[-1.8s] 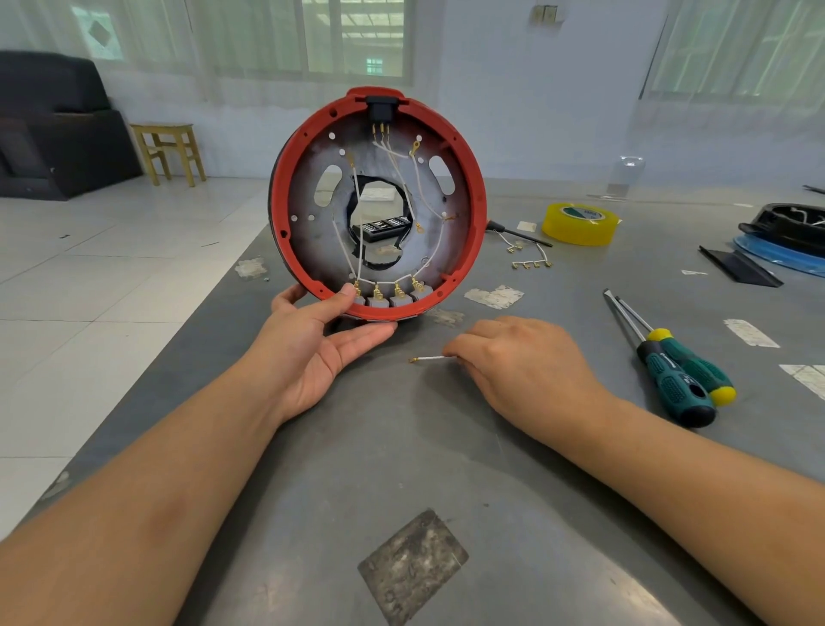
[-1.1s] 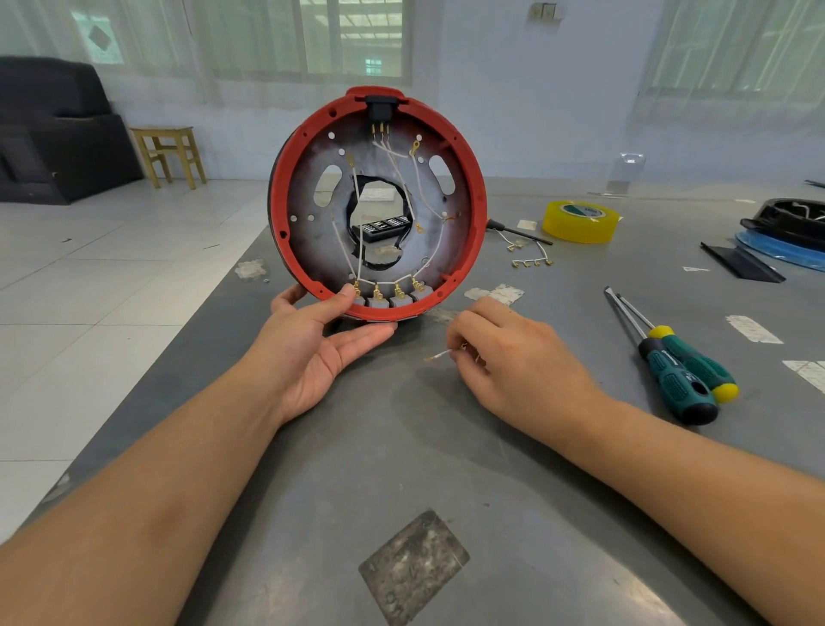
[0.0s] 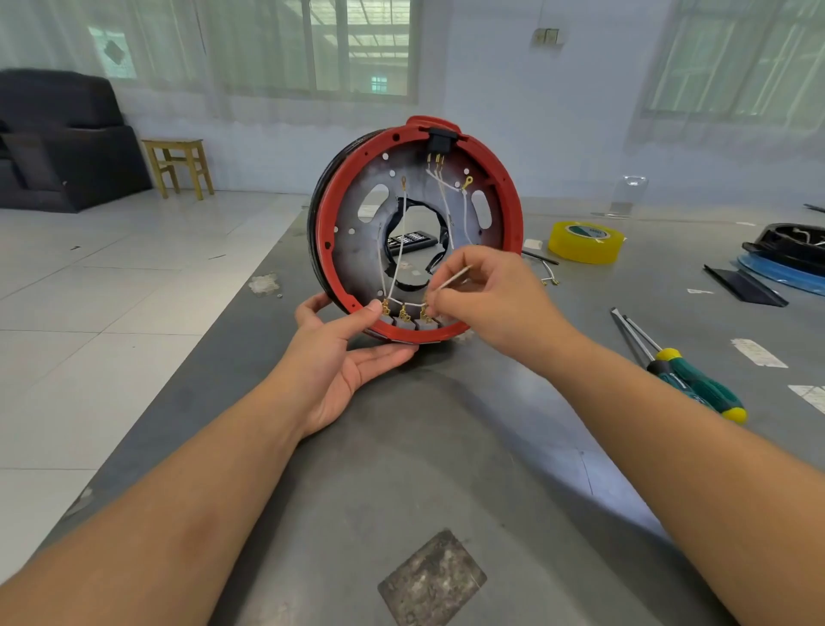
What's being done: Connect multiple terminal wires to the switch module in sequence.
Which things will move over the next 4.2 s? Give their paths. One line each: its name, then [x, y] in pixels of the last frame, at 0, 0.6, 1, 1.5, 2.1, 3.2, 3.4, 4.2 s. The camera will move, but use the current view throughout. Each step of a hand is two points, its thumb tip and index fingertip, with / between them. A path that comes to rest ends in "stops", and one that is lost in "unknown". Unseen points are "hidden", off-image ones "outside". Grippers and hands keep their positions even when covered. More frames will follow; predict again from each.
short white terminal wire: [450, 280] [433, 265] [433, 276] [428, 285] [422, 288] [413, 288] [412, 286] [392, 275]
right hand: [434, 301]/[433, 293] [423, 286]/[417, 278] [414, 297]/[413, 288] [419, 304]/[408, 279] [414, 306]/[406, 287] [406, 309]/[398, 287] [410, 304]/[393, 275] [460, 291]/[466, 280]

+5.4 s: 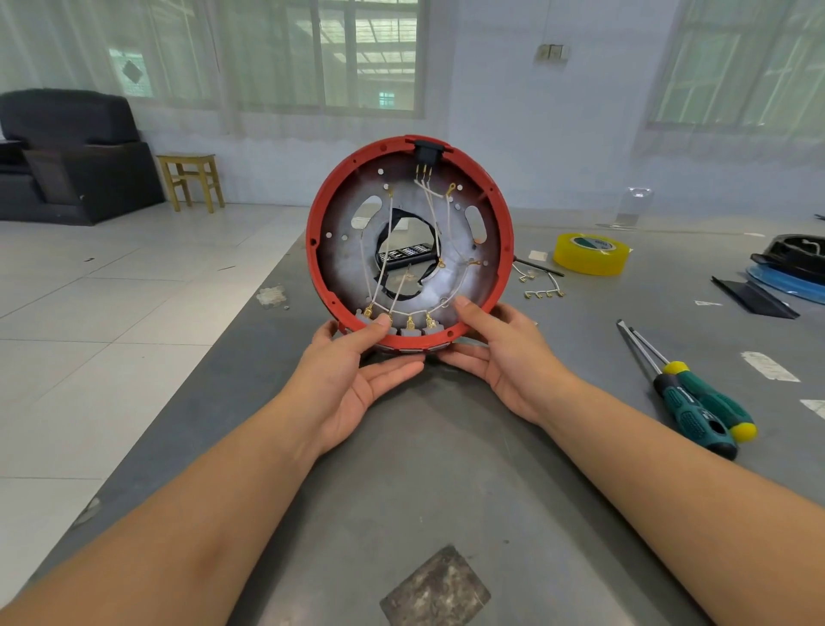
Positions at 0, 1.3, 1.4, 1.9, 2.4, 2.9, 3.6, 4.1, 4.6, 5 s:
round red-rimmed cooker housing: [410, 244] [385, 235] [381, 233] [373, 231] [366, 237] [372, 236] [373, 235] [379, 237] stops
short white terminal wire: [521, 272] hidden hidden [479, 281] [438, 348] [460, 380] [464, 383] [454, 391] [455, 387] [454, 362]
left hand: [394, 324]/[380, 315] [376, 319]/[355, 305] [376, 315]/[358, 305] [374, 314]/[359, 308] [365, 322]/[357, 316] [369, 322]/[358, 314] stops
right hand: [454, 298]/[455, 300] [495, 286]/[518, 280] [493, 278]/[520, 273] [465, 292]/[484, 300] [461, 370]/[448, 369] [468, 371]/[458, 372] [468, 365]/[465, 375] [455, 382]/[460, 386] [461, 378]/[461, 385] [460, 355]/[461, 362]

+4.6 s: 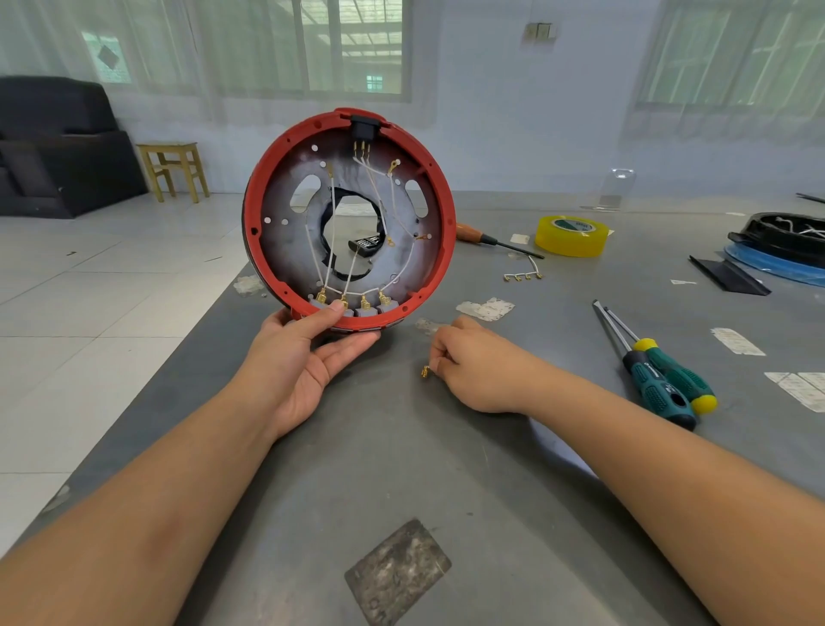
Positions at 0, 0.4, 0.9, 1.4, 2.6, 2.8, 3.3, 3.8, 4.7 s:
round red-rimmed cooker housing: [349, 221] [352, 224] [375, 227] [388, 230] [391, 229] [391, 230] [384, 229] stops
short white terminal wire: [428, 369] [424, 344] [417, 317] [388, 300] [387, 306] [387, 306] [384, 308] [399, 280] [397, 281]
left hand: [343, 309]/[333, 300] [345, 307]/[333, 301] [359, 311]/[338, 299] [363, 312]/[338, 294] [365, 314]/[339, 295] [364, 315]/[339, 295] [360, 313]/[335, 295] [352, 296]/[320, 279] [341, 301]/[334, 278]
right hand: [435, 360]/[435, 367] [431, 337]/[432, 344] [424, 313]/[416, 311] [389, 288]/[382, 290] [389, 296]/[384, 300] [387, 297]/[384, 302] [381, 302]/[376, 307] [435, 261]/[419, 252] [403, 289]/[403, 299]

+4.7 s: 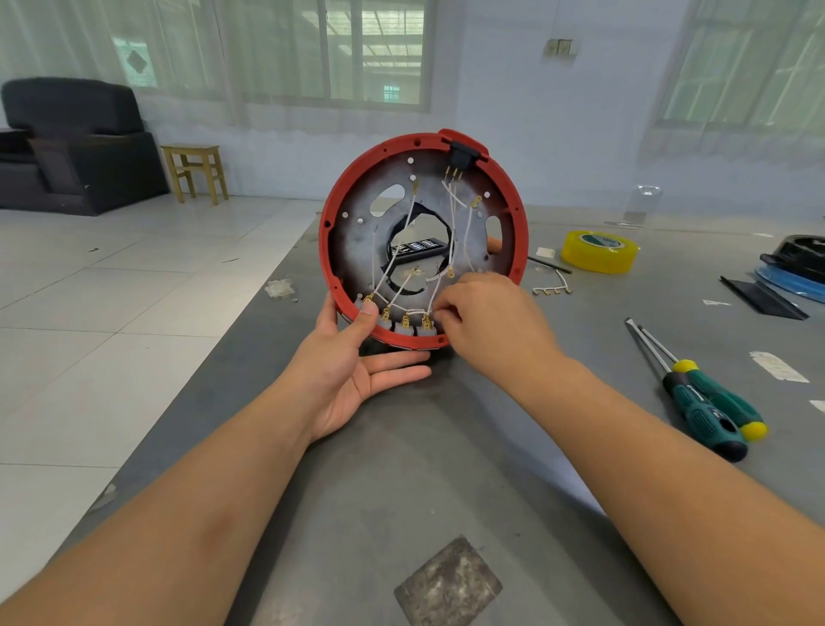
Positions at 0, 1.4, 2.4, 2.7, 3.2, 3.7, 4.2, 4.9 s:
round red-rimmed cooker housing: [424, 240] [443, 245] [441, 245] [437, 244] [437, 244] [424, 241] [419, 240] [427, 240]
left hand: [380, 309]/[372, 287] [397, 315]/[363, 276] [395, 317]/[359, 278] [393, 316]/[359, 279] [390, 316]/[353, 278] [385, 313]/[352, 282] stops
right hand: [442, 301]/[440, 310] [435, 310]/[435, 320] [434, 315]/[435, 321] [433, 312]/[435, 325] [435, 314]/[434, 327] [417, 352]/[419, 311] [426, 345]/[411, 307] [426, 294]/[417, 292]

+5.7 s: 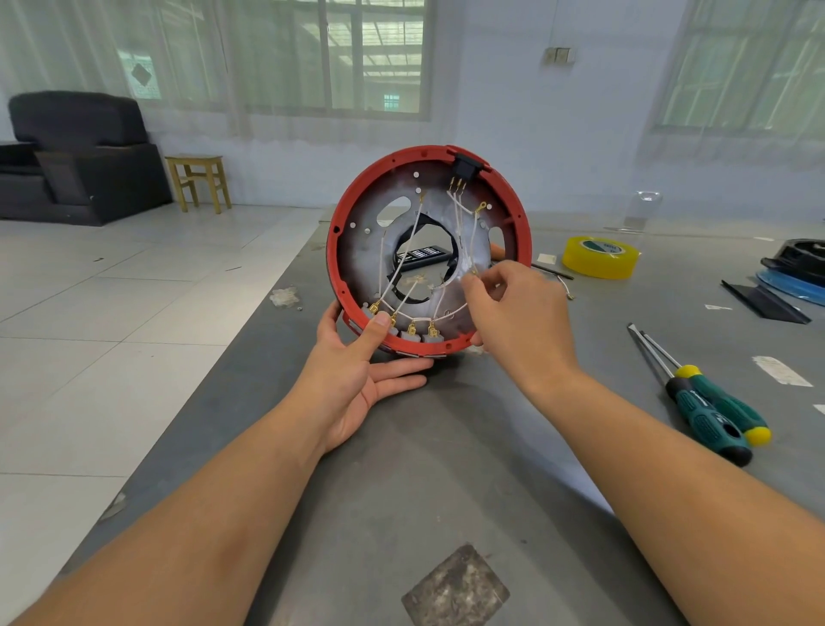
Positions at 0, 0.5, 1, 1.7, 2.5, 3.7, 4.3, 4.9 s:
round red-rimmed cooker housing: [429, 250] [426, 251] [419, 250] [406, 267] [403, 262] [395, 254] [385, 257] [417, 256]
white wire with multiple brass terminals: [566, 288] [566, 288] [566, 288] [566, 288] [547, 296] [564, 349] [506, 370] [554, 309]
orange-handled screwdriver: [540, 267] [540, 267] [540, 267] [540, 267] [555, 188] [563, 202] stops
left hand: [389, 319]/[350, 293] [390, 318]/[352, 293] [390, 315]/[358, 298] [390, 302]/[371, 315] [385, 302]/[365, 312] [385, 314]/[354, 320] [374, 323]/[358, 324] [392, 311]/[358, 315]
right hand: [473, 270]/[473, 294] [526, 232]/[511, 242] [467, 299]/[490, 278] [518, 315]/[524, 306] [509, 321]/[516, 324] [466, 370]/[488, 377] [475, 371]/[479, 370] [477, 341]/[474, 341]

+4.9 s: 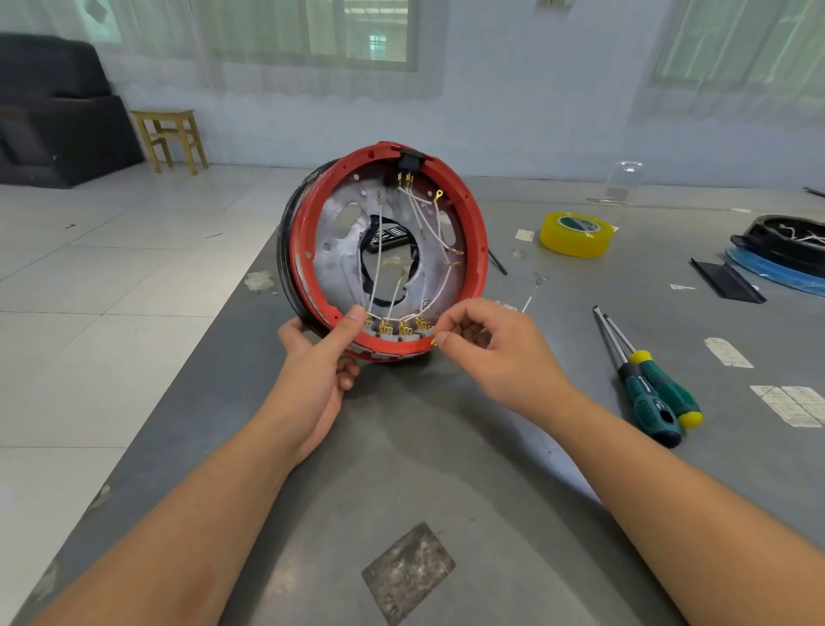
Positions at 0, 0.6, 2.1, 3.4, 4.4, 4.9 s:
white wire with multiple brass terminals: [509, 311] [454, 258] [437, 264] stops
left hand: [359, 307]/[329, 309] [356, 318]/[356, 319] [354, 329]/[363, 330] stops
right hand: [441, 337]/[437, 338] [367, 293]/[367, 298] [363, 306]/[363, 313] [377, 311]/[380, 316] stops

